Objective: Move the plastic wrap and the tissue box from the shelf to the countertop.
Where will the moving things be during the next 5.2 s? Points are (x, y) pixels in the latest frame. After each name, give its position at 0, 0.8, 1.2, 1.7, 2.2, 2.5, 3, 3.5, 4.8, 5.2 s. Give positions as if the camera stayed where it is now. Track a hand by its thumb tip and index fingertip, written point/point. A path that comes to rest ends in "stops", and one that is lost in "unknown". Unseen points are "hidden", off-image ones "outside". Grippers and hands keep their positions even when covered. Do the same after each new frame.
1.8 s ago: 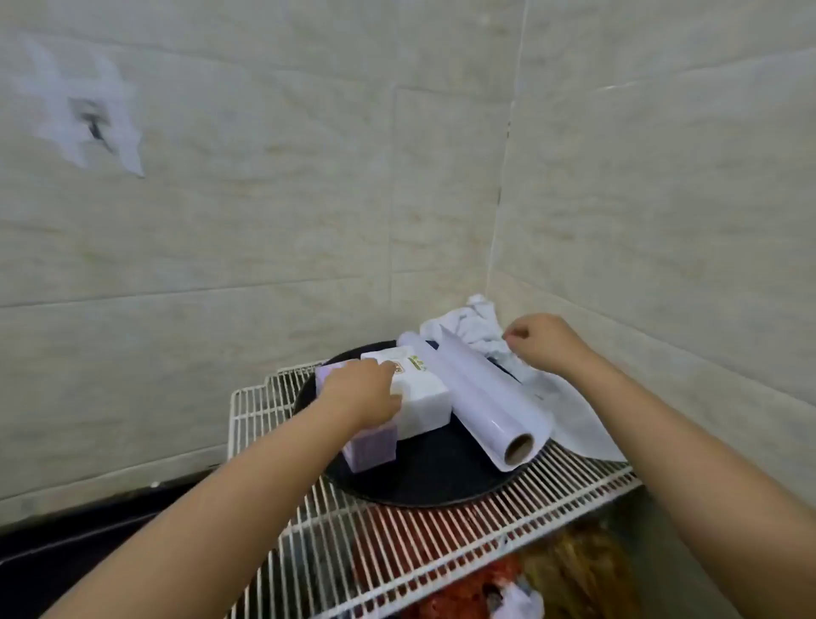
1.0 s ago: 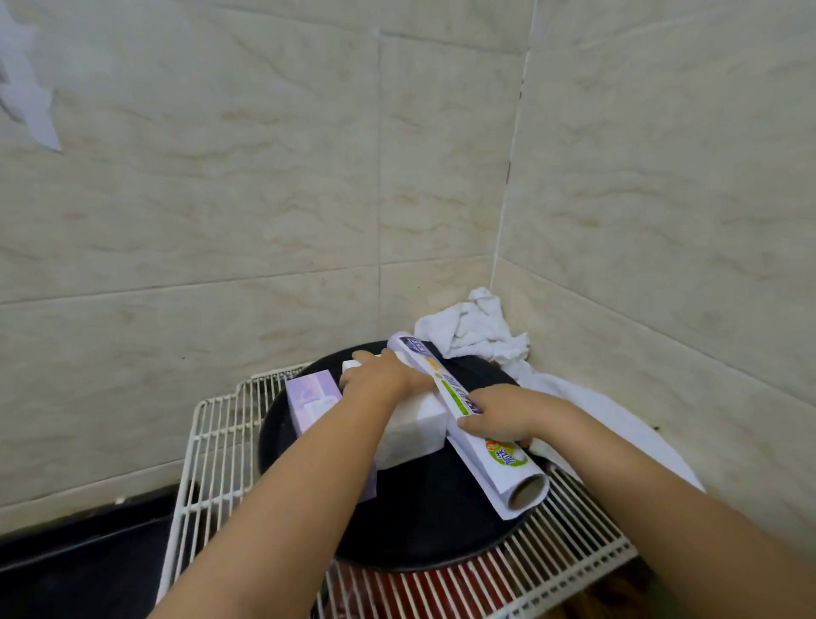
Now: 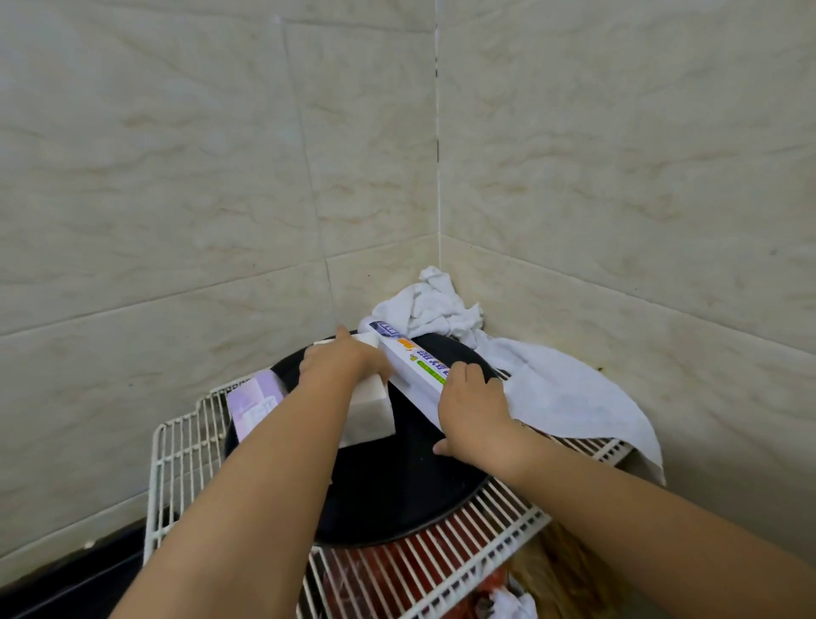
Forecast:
full white tissue pack: (362, 402) (281, 341) outside hidden hidden hidden outside outside hidden hidden
thick roll of plastic wrap: (431, 380) (404, 335) (25, 519) hidden hidden hidden outside outside hidden hidden
printed paper sleeve of the plastic wrap: (428, 375) (407, 329) outside hidden hidden hidden outside outside hidden hidden
long purple carton: (259, 406) (259, 406) (259, 406) (259, 406) (259, 406) (259, 406) (259, 406) (259, 406) (276, 480) (294, 454)
left hand: (382, 381)/(336, 329) (317, 368)/(282, 292) outside unknown
right hand: (433, 438)/(456, 372) (417, 372)/(430, 330) (85, 584)/(105, 492) unknown

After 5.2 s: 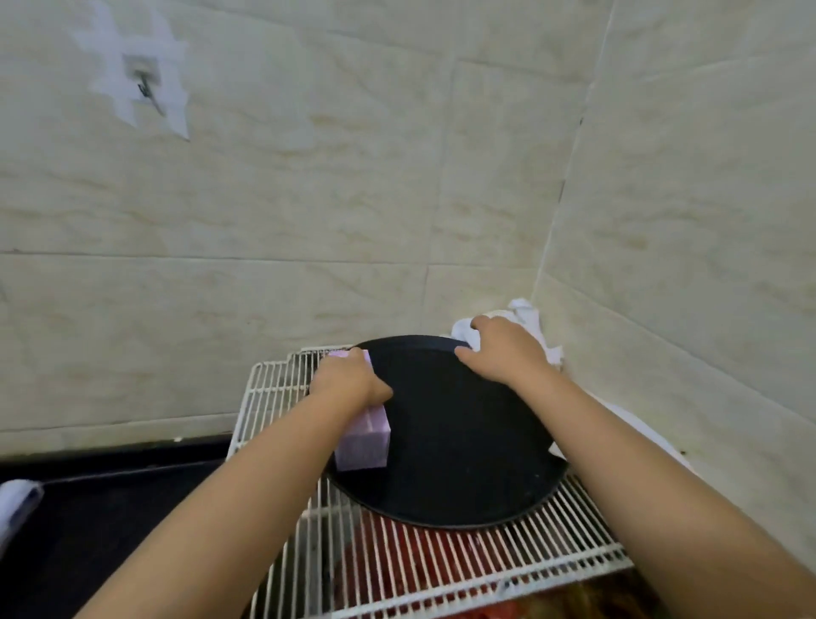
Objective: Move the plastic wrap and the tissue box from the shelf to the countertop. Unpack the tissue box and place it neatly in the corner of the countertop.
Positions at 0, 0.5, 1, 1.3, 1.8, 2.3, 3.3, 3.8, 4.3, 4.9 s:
long purple carton: (361, 421) (186, 445) hidden hidden outside outside outside outside hidden hidden
left hand: (379, 384)/(353, 361) (219, 402)/(161, 383) unknown
right hand: (456, 345)/(473, 332) (285, 372)/(292, 350) outside outside outside outside outside outside unknown

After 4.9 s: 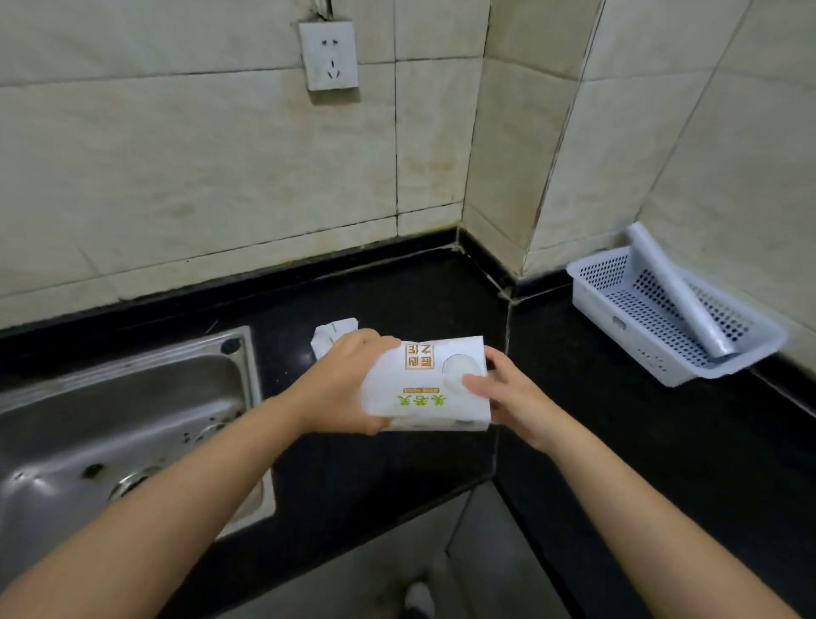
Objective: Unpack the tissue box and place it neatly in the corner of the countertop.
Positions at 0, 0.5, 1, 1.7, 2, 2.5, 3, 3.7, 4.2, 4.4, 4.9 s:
full white tissue pack: (427, 383) (402, 338) (420, 339) (474, 308) (492, 311) (474, 284) (465, 282) (467, 272) stops
opened white tissue pack: (331, 337) (331, 337) (348, 362) (388, 277) (426, 270) (405, 276) (429, 294) (434, 286) stops
left hand: (394, 425)/(404, 346) (380, 343)/(382, 289) (332, 355)/(348, 349) (379, 255)/(377, 265) (418, 247)/(414, 253) (401, 252)/(408, 253) (411, 270)/(421, 264) (417, 266)/(424, 260) (521, 304)/(525, 276) (657, 410)/(661, 370) outside
right hand: (453, 384)/(459, 350) (423, 357)/(421, 295) (423, 355)/(437, 307) (472, 317)/(488, 280) (491, 318)/(510, 285) (472, 287)/(502, 263) (458, 275)/(490, 263) (476, 274)/(487, 266) (582, 315)/(620, 285) (758, 446)/outside unknown

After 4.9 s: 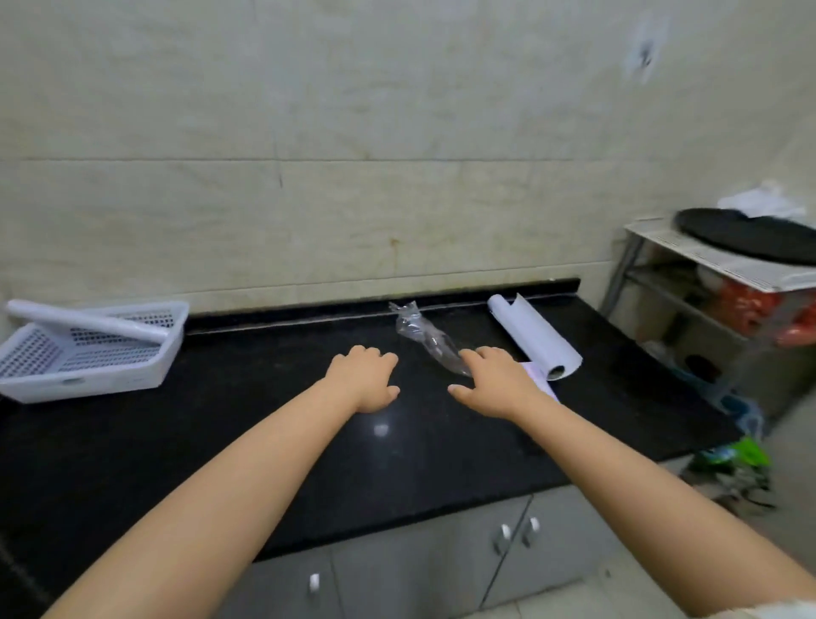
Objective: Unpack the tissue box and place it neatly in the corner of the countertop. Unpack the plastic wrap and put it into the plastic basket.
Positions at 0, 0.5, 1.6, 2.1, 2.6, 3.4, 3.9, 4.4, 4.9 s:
thick roll of plastic wrap: (528, 336) (528, 336) (517, 342) (524, 339) (411, 333) (204, 455) (230, 450) (230, 456) (226, 460)
printed paper sleeve of the plastic wrap: (543, 336) (543, 336) (522, 331) (527, 329) (416, 325) (195, 450) (223, 448) (226, 430) (238, 431)
left hand: (396, 385)/(390, 357) (513, 400)/(494, 389) (484, 340)/(471, 344) (475, 346)/(463, 351) (371, 370)/(351, 365) (87, 468)/(76, 480) (129, 473)/(134, 448) (133, 474)/(138, 425) (128, 483)/(138, 465)
right hand: (447, 385)/(463, 362) (602, 408)/(608, 390) (512, 352)/(524, 332) (526, 349)/(534, 331) (434, 357)/(425, 324) (254, 456)/(219, 434) (262, 453)/(238, 436) (254, 398)/(250, 398) (234, 470)/(227, 442)

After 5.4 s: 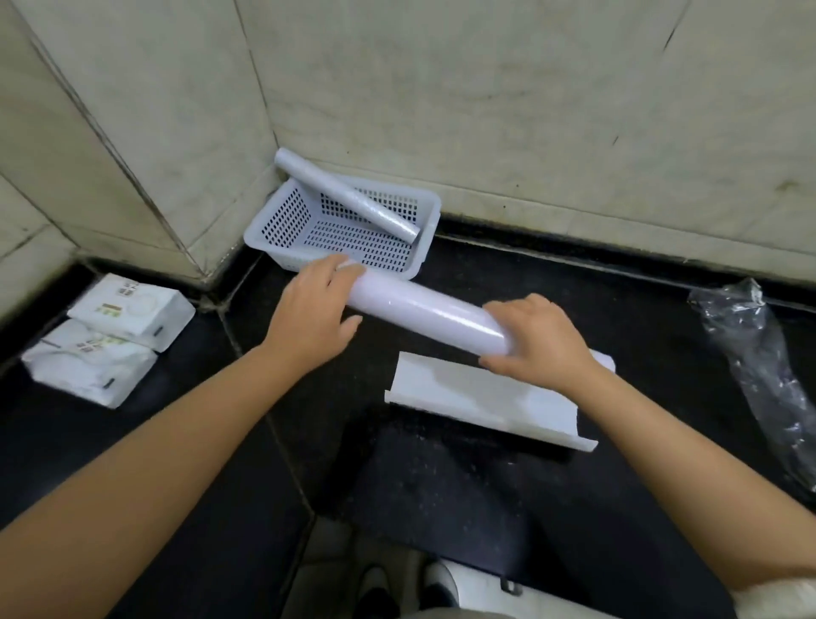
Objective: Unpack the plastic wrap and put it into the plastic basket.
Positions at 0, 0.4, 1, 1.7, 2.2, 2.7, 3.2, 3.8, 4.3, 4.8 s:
thick roll of plastic wrap: (465, 325) (455, 219) (436, 212) (350, 160) (350, 199) (348, 193) (360, 195) (351, 197) (345, 194) (353, 200)
thin roll of plastic wrap: (347, 195) (347, 195) (351, 199) (330, 220) (332, 215) (335, 209) (348, 212) stops
left hand: (350, 325)/(350, 276) (337, 232)/(332, 209) (342, 211)/(353, 180) (310, 238)/(322, 221) (313, 238)/(324, 221) (316, 244)/(327, 214) (337, 223)/(344, 201) (323, 246)/(335, 227) (324, 248)/(337, 223) (365, 217)/(367, 208)
right hand: (479, 356)/(484, 323) (457, 243)/(468, 229) (434, 229)/(443, 224) (353, 181)/(360, 164) (360, 213)/(362, 193) (381, 219)/(365, 191) (432, 226)/(423, 217) (391, 229)/(390, 213) (390, 225)/(385, 199) (450, 211)/(445, 207)

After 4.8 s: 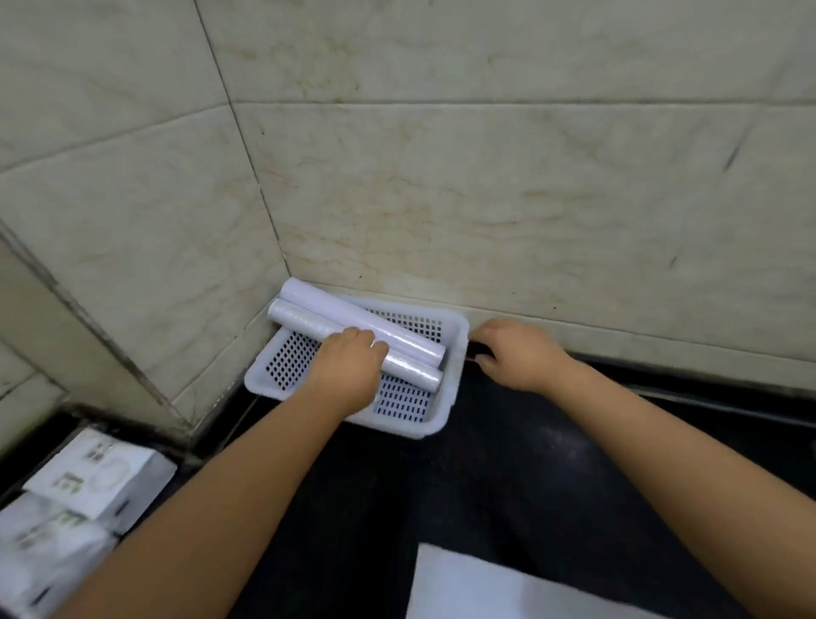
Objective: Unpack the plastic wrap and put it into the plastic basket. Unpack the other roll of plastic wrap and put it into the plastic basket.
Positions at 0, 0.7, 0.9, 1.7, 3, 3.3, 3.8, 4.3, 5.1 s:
left hand: (372, 362)/(375, 347) outside unknown

